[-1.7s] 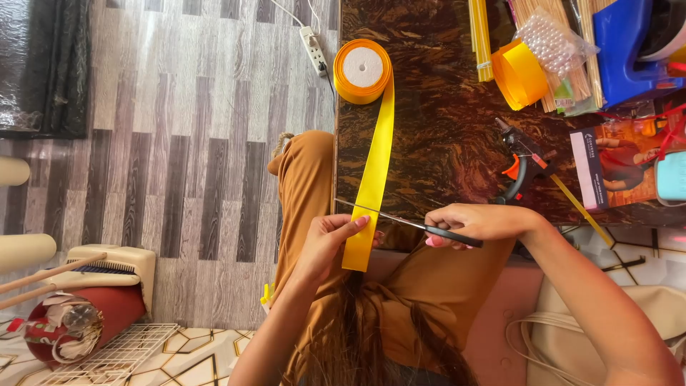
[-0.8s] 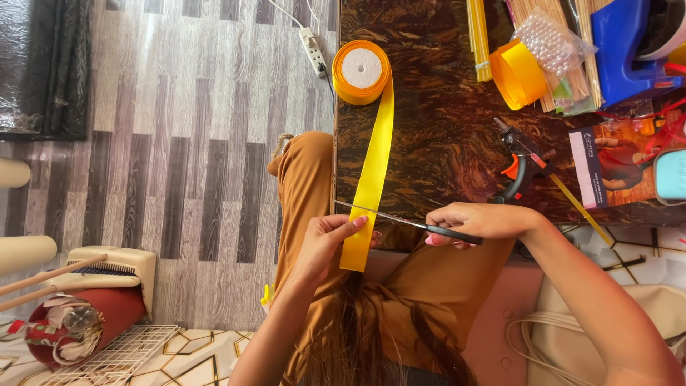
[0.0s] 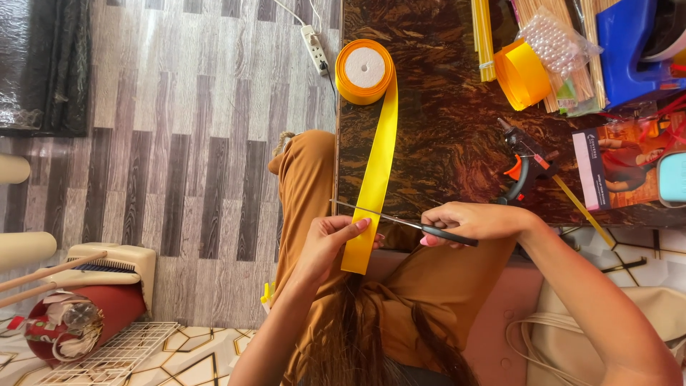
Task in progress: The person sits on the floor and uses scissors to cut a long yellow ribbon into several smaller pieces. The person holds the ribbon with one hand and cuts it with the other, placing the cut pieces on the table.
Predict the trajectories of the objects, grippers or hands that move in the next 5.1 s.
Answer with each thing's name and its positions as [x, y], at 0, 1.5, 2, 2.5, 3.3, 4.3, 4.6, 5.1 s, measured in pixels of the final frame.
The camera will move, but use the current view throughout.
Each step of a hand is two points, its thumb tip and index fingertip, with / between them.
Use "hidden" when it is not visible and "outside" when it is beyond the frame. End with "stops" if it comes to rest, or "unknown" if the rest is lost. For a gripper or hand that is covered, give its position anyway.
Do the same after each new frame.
black-handled scissors: [416, 225] [439, 173] [451, 150] [438, 156] [437, 163] [454, 174] [483, 175] [465, 143]
short yellow ribbon piece: hidden [364, 240] [387, 230] [409, 222] [409, 221] [410, 209] [430, 209] [421, 185]
left hand: [370, 221]/[375, 228] [370, 221]/[379, 228] [394, 212]/[397, 214] [414, 203]/[416, 201] [413, 200]/[416, 200] [415, 190]/[417, 187] [414, 196]/[403, 159] [404, 201]/[412, 201]
right hand: [420, 243]/[438, 242] [458, 215]/[454, 197] [446, 181]/[473, 168] [436, 189]/[464, 178] [437, 194]/[461, 183] [417, 210]/[422, 202] [438, 209]/[444, 204] [425, 182]/[431, 175]

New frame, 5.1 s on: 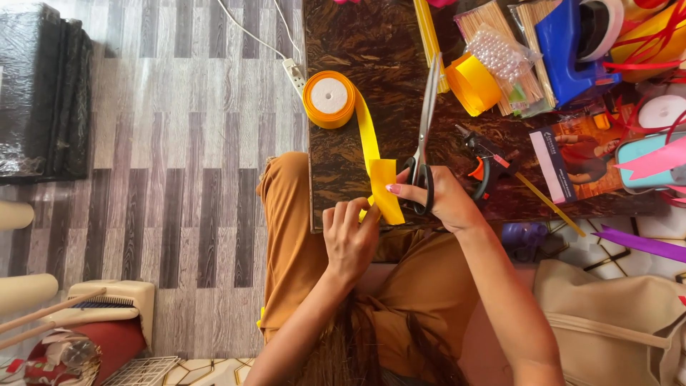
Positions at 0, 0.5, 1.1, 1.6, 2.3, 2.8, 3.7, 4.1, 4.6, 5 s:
black-handled scissors: [421, 150] [407, 160] [410, 167] [409, 177] [409, 181] [408, 181] [446, 191] [433, 205] [410, 205] [409, 207]
short yellow ribbon piece: [386, 192] [380, 201] [381, 211] [380, 217] [379, 218] [378, 218] [369, 223] [366, 230] [371, 236] [370, 238]
left hand: [371, 209]/[378, 208] [388, 236]/[396, 239] [378, 221]/[387, 220] [379, 223]/[387, 220] [376, 224]/[385, 221] [376, 223]/[384, 220] [365, 230]/[375, 230] [364, 237]/[372, 241] [367, 243]/[376, 245] [366, 244]/[375, 247]
right hand: [389, 189]/[395, 182] [384, 198]/[390, 190] [384, 207]/[390, 198] [385, 215]/[389, 207] [385, 216]/[390, 209] [384, 218]/[389, 211] [460, 219]/[461, 224] [447, 219]/[480, 217] [427, 216]/[456, 218] [424, 222]/[457, 214]

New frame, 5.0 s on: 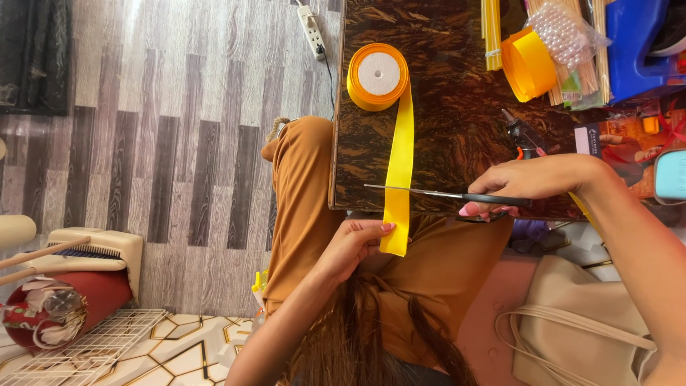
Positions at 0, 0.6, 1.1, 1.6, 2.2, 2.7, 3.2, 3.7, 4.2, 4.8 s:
black-handled scissors: [448, 195] [452, 198] [457, 201] [449, 201] [446, 203] [422, 185] [453, 177] [471, 171] stops
short yellow ribbon piece: [396, 222] [395, 223] [394, 227] [395, 228] [396, 230] [410, 251] [406, 191] [501, 149] [534, 64] hidden
short yellow ribbon piece: hidden hidden hidden hidden hidden [410, 254] [407, 194] [501, 151] [532, 66] hidden
left hand: [391, 227]/[399, 231] [391, 229]/[400, 233] [392, 231]/[400, 236] [392, 234]/[401, 238] [392, 234]/[400, 238] [407, 259]/[414, 259] [402, 198]/[410, 194] [466, 181]/[475, 163] [413, 172]/[422, 154] [408, 175]/[419, 159]
right hand: [462, 213]/[498, 208] [463, 216]/[506, 210] [468, 222]/[509, 221] [458, 221]/[501, 214] [452, 223]/[497, 208] [433, 210]/[442, 194] [436, 189]/[445, 180] [513, 152]/[510, 146] [547, 74]/[564, 65] [521, 203]/[537, 189]

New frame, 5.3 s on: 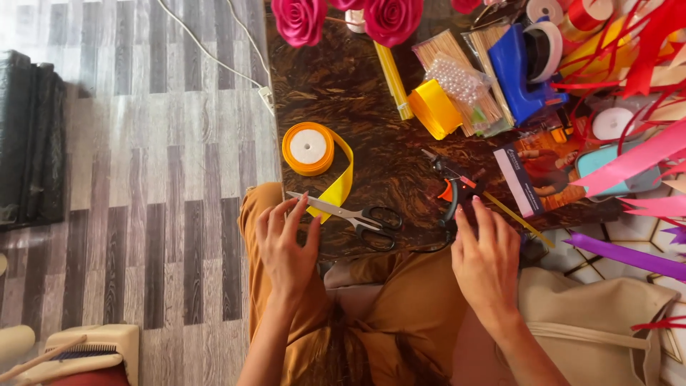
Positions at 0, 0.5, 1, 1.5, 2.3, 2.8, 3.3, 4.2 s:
roll of yellow ribbon: [308, 148] [304, 145] [291, 120] [291, 120] [337, 91] [314, 63] [304, 46] [307, 49]
left hand: [317, 215]/[306, 196] [319, 173]/[309, 171] [323, 185]/[326, 183] [322, 192]/[318, 167] [354, 132]/[355, 82] [335, 111]/[338, 71] [305, 94]/[311, 58] [193, 182]/[221, 151]
right hand: [464, 231]/[459, 210] [348, 262]/[349, 229] [376, 224]/[377, 202] [353, 174]/[358, 149] [369, 239]/[369, 215] [377, 271]/[379, 244] [384, 282]/[383, 268] [470, 133]/[474, 125]

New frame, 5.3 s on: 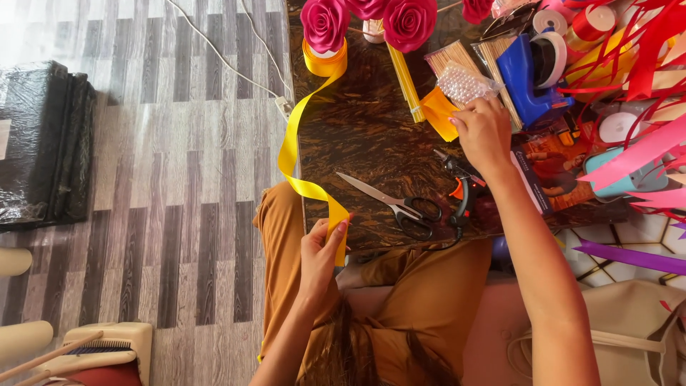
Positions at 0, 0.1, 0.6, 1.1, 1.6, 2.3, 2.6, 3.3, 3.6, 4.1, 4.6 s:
short yellow ribbon piece: hidden hidden [462, 151] [374, 213] [365, 215] [361, 233] stops
short yellow ribbon piece: hidden hidden [427, 152] [427, 152] [427, 152] [427, 152] [427, 152] [455, 125] [448, 129] [438, 137] [429, 143]
clear bag of pearl beads: [465, 85] [465, 85] [465, 85] [465, 85] [465, 85] [465, 85] [465, 85] [465, 85] [465, 85] [466, 71] [446, 118]
left hand: [345, 224]/[352, 227] [348, 226]/[352, 221] [347, 196]/[363, 196] [352, 200]/[362, 204] [350, 213]/[361, 216] [355, 215]/[362, 217] [355, 218]/[362, 218] [356, 219]/[366, 217] [356, 217]/[366, 213] stops
right hand: [453, 121]/[454, 116] [457, 119]/[459, 114] [463, 150]/[467, 154] [373, 214]/[380, 207] [379, 218]/[373, 217] [370, 244]/[370, 230] [429, 210]/[426, 200] [449, 110]/[446, 106] [470, 84]/[480, 60] [474, 65]/[478, 58] [458, 114]/[456, 106]

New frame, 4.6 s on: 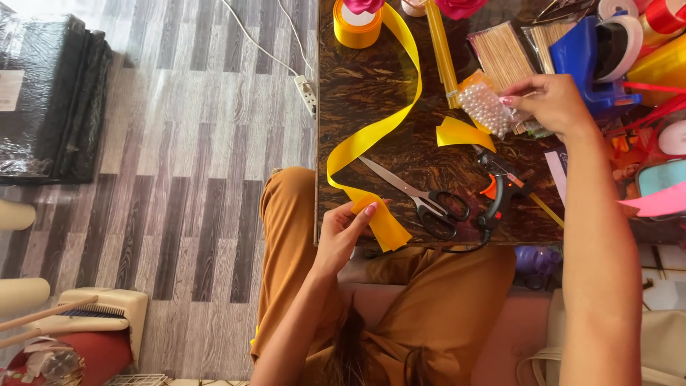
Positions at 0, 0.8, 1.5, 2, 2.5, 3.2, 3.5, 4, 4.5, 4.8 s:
short yellow ribbon piece: [464, 134] [449, 124] [503, 116] [495, 115] [525, 86] [486, 109] [491, 118] hidden hidden hidden
clear bag of pearl beads: [487, 107] [483, 98] [483, 98] [486, 106] [525, 77] [488, 92] [494, 93] [494, 93] [498, 84] [495, 78]
right hand: [504, 103]/[502, 94] [460, 130]/[446, 121] [491, 106]/[502, 94] [489, 102]/[506, 95] [519, 68]/[549, 54] [474, 118]/[483, 98] [491, 116]/[491, 110] [482, 128]/[482, 125] [496, 108]/[496, 103] [494, 91]/[500, 88]

